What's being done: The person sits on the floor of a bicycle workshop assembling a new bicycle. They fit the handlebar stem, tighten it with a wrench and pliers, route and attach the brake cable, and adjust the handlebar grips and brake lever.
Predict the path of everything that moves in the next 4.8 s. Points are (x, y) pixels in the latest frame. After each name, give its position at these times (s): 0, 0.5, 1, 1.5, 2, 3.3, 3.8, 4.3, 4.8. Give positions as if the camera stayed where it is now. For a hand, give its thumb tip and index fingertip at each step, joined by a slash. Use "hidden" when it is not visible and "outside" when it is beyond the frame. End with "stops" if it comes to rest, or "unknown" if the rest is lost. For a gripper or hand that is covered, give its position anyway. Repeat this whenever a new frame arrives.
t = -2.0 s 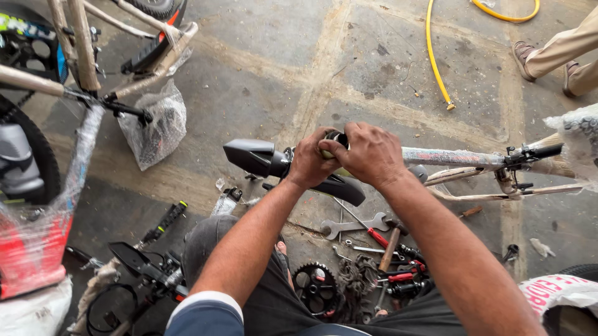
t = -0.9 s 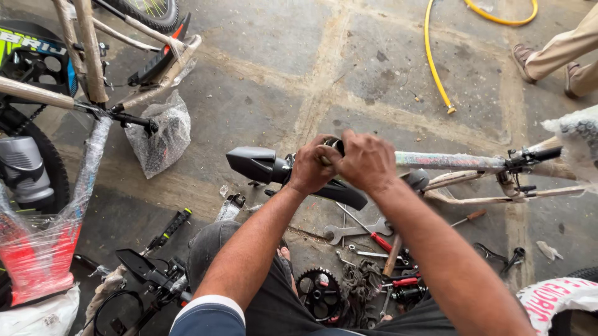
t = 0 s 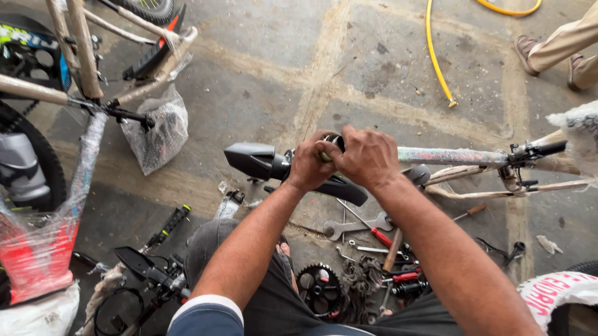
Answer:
yellow-green bicycle frame in plastic wrap: (430, 156) (427, 157) (429, 158) (429, 157) (429, 156) (417, 155) (416, 145) (420, 152) (420, 152)
left hand: (344, 157)/(338, 139) (343, 159)/(334, 138) (336, 158)/(334, 135) (342, 151)/(337, 140) (342, 159)/(335, 135) (323, 142)/(325, 131) (338, 134)/(335, 128) (343, 157)/(329, 135) (335, 152)/(328, 133)
right hand: (328, 145)/(357, 144) (313, 159)/(324, 135) (320, 157)/(344, 135) (334, 138)/(356, 140) (320, 158)/(323, 136) (316, 143)/(328, 134) (322, 132)/(331, 126) (349, 168)/(361, 123) (347, 167)/(317, 152)

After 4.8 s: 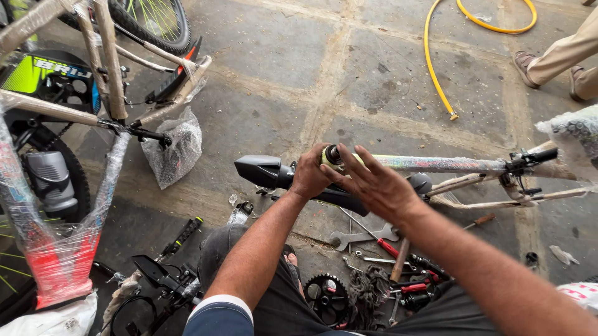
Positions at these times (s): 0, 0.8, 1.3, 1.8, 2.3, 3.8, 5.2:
black threaded headset ring: (333, 155) (339, 154) (339, 152) (344, 152) (343, 153) (338, 154) (343, 148)
left hand: (342, 166)/(334, 148) (351, 168)/(338, 147) (349, 163)/(338, 148) (355, 170)/(342, 145) (354, 169)/(344, 146) (350, 171)/(338, 147) (360, 165)/(343, 143)
right hand: (353, 181)/(323, 166) (339, 193)/(369, 148) (312, 201)/(357, 162) (342, 191)/(365, 142) (369, 186)/(349, 154) (362, 184)/(346, 155) (376, 185)/(367, 155)

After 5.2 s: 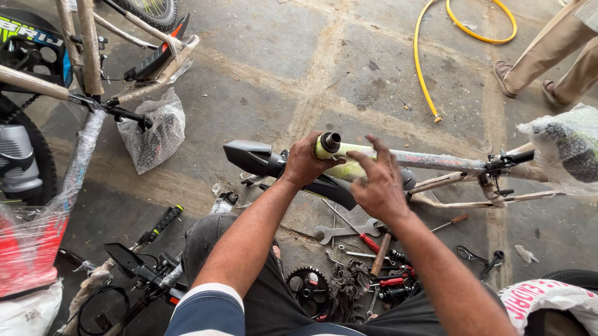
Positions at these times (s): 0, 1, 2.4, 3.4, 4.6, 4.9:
yellow-green bicycle frame in plastic wrap: (416, 161) (414, 162) (361, 161) (356, 171) stops
front fork with black mudguard: (276, 165) (274, 167) (276, 180) (282, 172) stops
dirty grey-brown rag: (349, 280) (349, 280) (349, 280) (349, 280) (327, 311) (334, 286)
left hand: (345, 161)/(330, 138) (337, 162)/(326, 140) (305, 158)/(282, 115) (292, 190)/(282, 159) (291, 331)/(296, 294) (289, 288)/(289, 259)
right hand: (359, 182)/(352, 151) (349, 167)/(337, 137) (317, 293)/(331, 266) (318, 291)/(325, 289) (318, 328)/(325, 324) (322, 292)/(339, 277)

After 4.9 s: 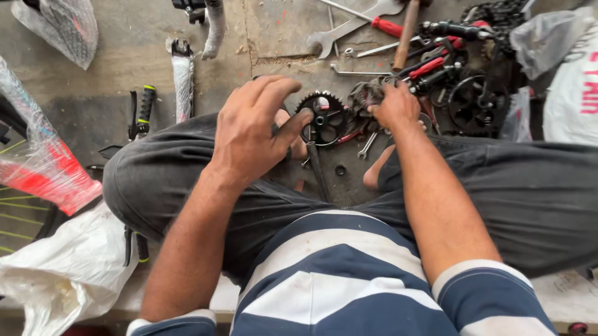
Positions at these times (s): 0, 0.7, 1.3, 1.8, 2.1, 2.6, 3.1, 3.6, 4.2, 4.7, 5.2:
red pliers with dark grips: (425, 68) (425, 68) (425, 68) (425, 68) (425, 68) (425, 68) (425, 68) (425, 68) (425, 68) (442, 49) (432, 47)
dirty grey-brown rag: (366, 97) hidden hidden hidden (373, 87) stops
left hand: (305, 118)/(292, 88) (220, 138)/(192, 111) (193, 88)/(180, 59) (133, 109)/(105, 92) (99, 109)/(60, 94) (173, 103)/(142, 92) (166, 137)/(138, 135) (158, 172)/(130, 171) (163, 163)/(133, 159) (179, 155)/(150, 152) (227, 103)/(198, 93)
right hand: (368, 107)/(383, 86) (286, 91)/(296, 69) (461, 182)/(474, 184) (400, 175)/(403, 170) (435, 176)/(438, 173) (595, 116)/outside (403, 70)/(409, 67) (387, 94)/(385, 77) (388, 95)/(385, 83) (395, 98)/(393, 89) (431, 40)/(462, 26)

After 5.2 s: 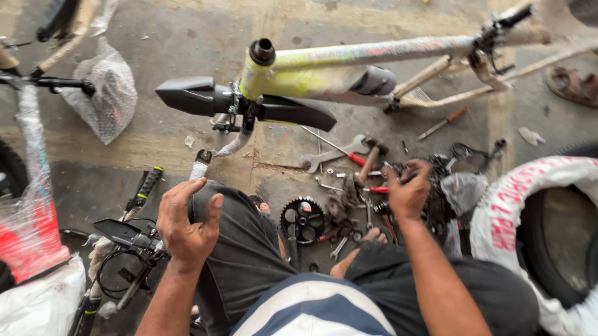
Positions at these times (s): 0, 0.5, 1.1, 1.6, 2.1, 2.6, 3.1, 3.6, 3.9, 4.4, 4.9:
yellow-green bicycle frame in plastic wrap: (374, 58) (374, 58) (374, 58) (374, 58) (401, 57) (413, 55) (411, 55) (418, 54) (416, 52) stops
front fork with black mudguard: (239, 103) (239, 103) (239, 103) (239, 103) (271, 103) (277, 101) (280, 103) stops
black threaded headset ring: (263, 53) (263, 53) (263, 53) (263, 53) (263, 53) (261, 47) (252, 45) (252, 47) (237, 42) (224, 42) (218, 40)
red pliers with dark grips: (388, 188) (333, 210) (313, 178) (353, 168) (358, 139) (345, 72) (346, 79) (346, 85) (346, 70) (339, 81) (336, 77)
left hand: (222, 193)/(199, 181) (351, 192)/(361, 180) (343, 156)/(344, 151) (389, 184)/(378, 150) (304, 117)/(283, 72) (312, 108)/(298, 85) (297, 113)/(299, 92) (299, 112)/(297, 93) (298, 110)/(295, 93) (298, 109)/(295, 93) (298, 115)/(293, 94)
right hand: (386, 170)/(408, 165) (434, 193)/(417, 192) (376, 202)/(375, 185) (371, 191)/(364, 183) (370, 172)/(367, 175) (379, 102)/(397, 66) (381, 117)/(402, 89) (385, 118)/(404, 85) (392, 101)/(401, 69) (389, 121)/(400, 89) (386, 117)/(397, 83)

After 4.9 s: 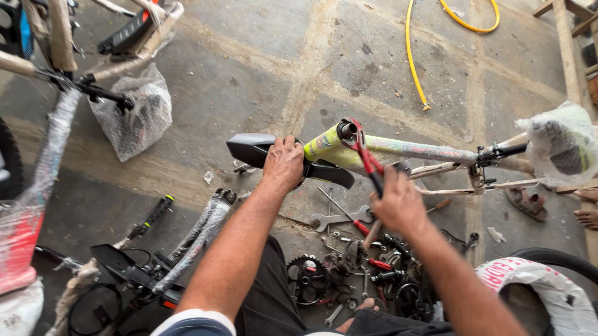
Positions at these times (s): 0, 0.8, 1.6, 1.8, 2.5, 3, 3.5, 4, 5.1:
black threaded headset ring: (346, 131) (346, 129) (340, 135) (337, 131) (340, 130) (340, 134) (344, 132) (343, 132) (330, 123)
red pliers with dark grips: (367, 159) (365, 158) (357, 164) (359, 148) (358, 159) (361, 157) (366, 153) (361, 162) (357, 153)
left hand: (296, 172)/(296, 152) (296, 173)/(294, 152) (292, 175)/(290, 153) (292, 176)/(289, 151) (294, 173)/(291, 150) (293, 176)/(291, 152) (296, 177)/(293, 151) (297, 176)/(293, 151) (285, 170)/(290, 130)
right hand: (377, 192)/(390, 167) (370, 193)/(387, 169) (362, 196)/(378, 172) (373, 174)/(378, 150) (363, 193)/(380, 172) (364, 185)/(374, 169) (371, 179)/(382, 153) (365, 197)/(381, 172) (355, 184)/(367, 155)

